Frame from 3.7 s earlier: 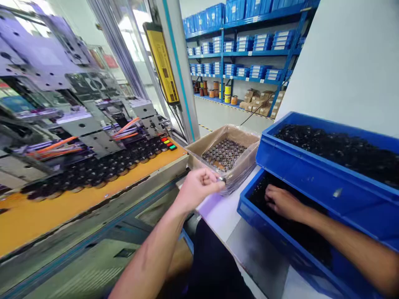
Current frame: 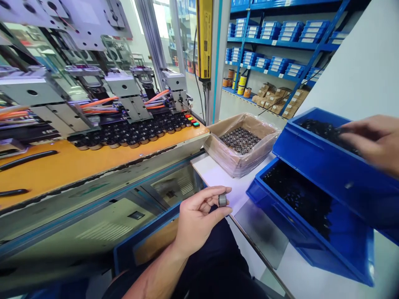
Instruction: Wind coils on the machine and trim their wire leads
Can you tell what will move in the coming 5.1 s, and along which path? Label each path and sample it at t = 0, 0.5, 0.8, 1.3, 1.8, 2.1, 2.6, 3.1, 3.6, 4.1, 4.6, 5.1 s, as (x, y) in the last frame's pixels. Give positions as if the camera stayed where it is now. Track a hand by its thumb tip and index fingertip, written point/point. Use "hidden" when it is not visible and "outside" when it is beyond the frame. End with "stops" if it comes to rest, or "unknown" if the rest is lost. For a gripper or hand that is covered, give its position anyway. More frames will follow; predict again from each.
grey metal stator core: (223, 200) (246, 210) (247, 212) (249, 213) (255, 234) (231, 278) outside (76, 155) hidden hidden hidden hidden
black plastic insulator cap: (218, 201) (242, 210) (244, 212) (246, 214) hidden hidden hidden hidden hidden hidden hidden hidden
black plastic insulator cap: hidden (252, 210) (253, 212) (255, 212) (255, 228) (232, 265) outside (74, 150) hidden hidden hidden hidden
wire cutters with black and green handles: (12, 170) (12, 170) (12, 170) (12, 170) (12, 170) (12, 170) (12, 170) (12, 170) (12, 170) outside hidden hidden
left hand: (233, 210)/(227, 192) (255, 223)/(254, 201) (255, 224)/(256, 201) (261, 225)/(257, 204) (258, 240)/(257, 225) outside/(237, 251) outside (16, 287)/outside outside outside unknown
right hand: (316, 149)/(318, 145) (258, 216)/(256, 216) (257, 217)/(255, 208) (259, 224)/(254, 211) (266, 240)/(258, 229) (245, 282)/(240, 277) unknown

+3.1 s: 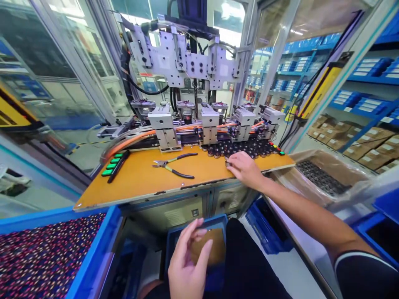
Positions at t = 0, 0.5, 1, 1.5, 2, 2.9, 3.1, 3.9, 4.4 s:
wire cutters with black and green handles: (171, 165) (171, 165) (169, 160) (165, 129) (164, 72) (143, 73) (144, 74) (138, 63) (189, 73)
left hand: (208, 242)/(197, 223) (183, 190)/(186, 181) (165, 154)/(175, 164) (152, 95)/(178, 117) (163, 150)/(160, 151) (158, 161)/(159, 159) (160, 163)/(159, 159) (158, 161)/(160, 159) (160, 160)/(162, 159)
right hand: (228, 169)/(227, 167) (201, 170)/(198, 156) (177, 161)/(173, 156) (170, 110)/(156, 138) (162, 55)/(158, 85) (124, 69)/(132, 70) (124, 71)/(132, 70) (124, 57)/(133, 58) (178, 72)/(185, 74)

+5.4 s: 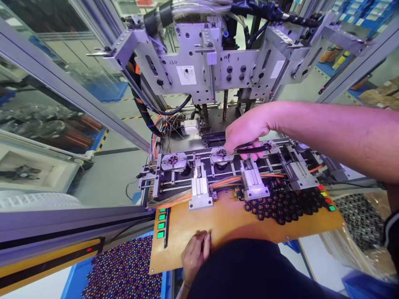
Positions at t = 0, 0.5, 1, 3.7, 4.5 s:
wire cutters with black and green handles: (243, 149) (288, 137) (296, 140) (235, 221) (235, 216)
left hand: (207, 237)/(208, 234) (207, 236)/(208, 234) (209, 236)/(208, 234) (234, 237)/(231, 225) (174, 175)/(174, 161)
right hand: (225, 159)/(237, 159) (271, 148)/(286, 145) (280, 149)/(296, 148) (237, 223)/(233, 235) (233, 161)/(227, 157)

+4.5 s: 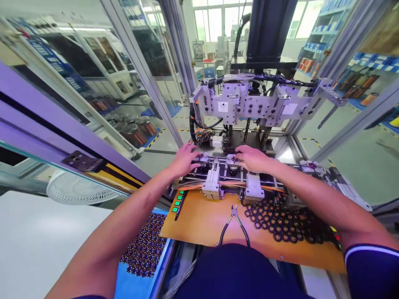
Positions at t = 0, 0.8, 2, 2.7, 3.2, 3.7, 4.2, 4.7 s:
copper-wound stator: hidden (200, 151) (204, 211) stops
copper-wound stator: hidden hidden (270, 162) (276, 162) (236, 194) (201, 221) stops
copper-wound stator: hidden hidden (310, 167) (311, 162) (259, 194) (209, 224) stops
unwound stator with black caps: hidden hidden hidden hidden hidden (260, 217) (238, 232) (218, 218)
left hand: (198, 164)/(200, 155) (202, 156)/(199, 155) (270, 167)/(271, 162) (279, 167)/(277, 163) (199, 227)/(200, 228) (201, 231)/(200, 227) (236, 237)/(242, 223) (217, 221)/(219, 215)

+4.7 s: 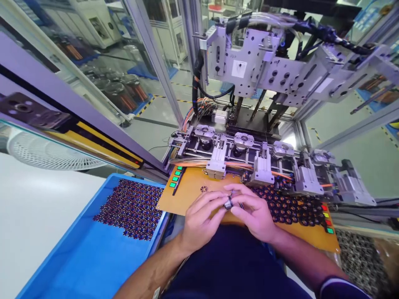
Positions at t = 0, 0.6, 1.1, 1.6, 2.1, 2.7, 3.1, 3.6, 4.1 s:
unwound stator with black caps: (229, 203) (206, 123) (202, 126) (201, 125) (204, 129) stops
unwound stator with black caps: hidden hidden hidden hidden hidden (257, 200) (245, 198) (242, 199) (245, 134)
left hand: (226, 206)/(230, 200) (197, 192)/(194, 181) (198, 194)/(195, 182) (198, 193)/(196, 182) (196, 163)/(195, 150) (209, 142)/(208, 129) (232, 200)/(236, 187) (240, 206)/(246, 195) (197, 196)/(193, 186)
right hand: (230, 209)/(227, 208) (208, 127)/(206, 130) (204, 128)/(204, 132) (208, 130)/(206, 134) (221, 131)/(208, 125) (257, 205)/(253, 200) (248, 201)/(244, 202) (246, 204)/(244, 205) (247, 136)/(244, 139)

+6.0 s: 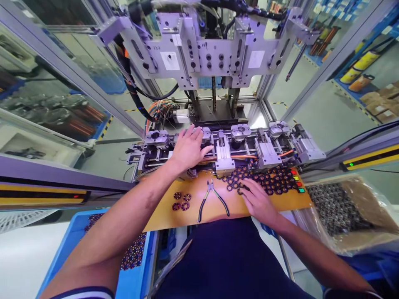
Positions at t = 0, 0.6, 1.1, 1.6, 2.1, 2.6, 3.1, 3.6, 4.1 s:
unwound stator with black caps: (241, 189) (213, 201) (209, 187) (241, 125) (240, 127) stops
unwound stator with black caps: hidden hidden hidden hidden hidden hidden hidden (255, 195) (226, 200)
left hand: (212, 147)/(204, 132) (209, 209)/(212, 191) (197, 204)/(195, 191) (173, 207)/(165, 197) (173, 207)/(166, 198) (172, 207)/(166, 198) (172, 210)/(165, 200) (189, 205)/(189, 200) (227, 206)/(229, 195)
right hand: (245, 196)/(237, 192) (218, 205)/(213, 205) (215, 186)/(212, 188) (244, 127)/(240, 129) (243, 129)/(239, 132) (253, 135)/(240, 134) (252, 140)/(242, 134) (255, 202)/(250, 202) (230, 207)/(227, 206)

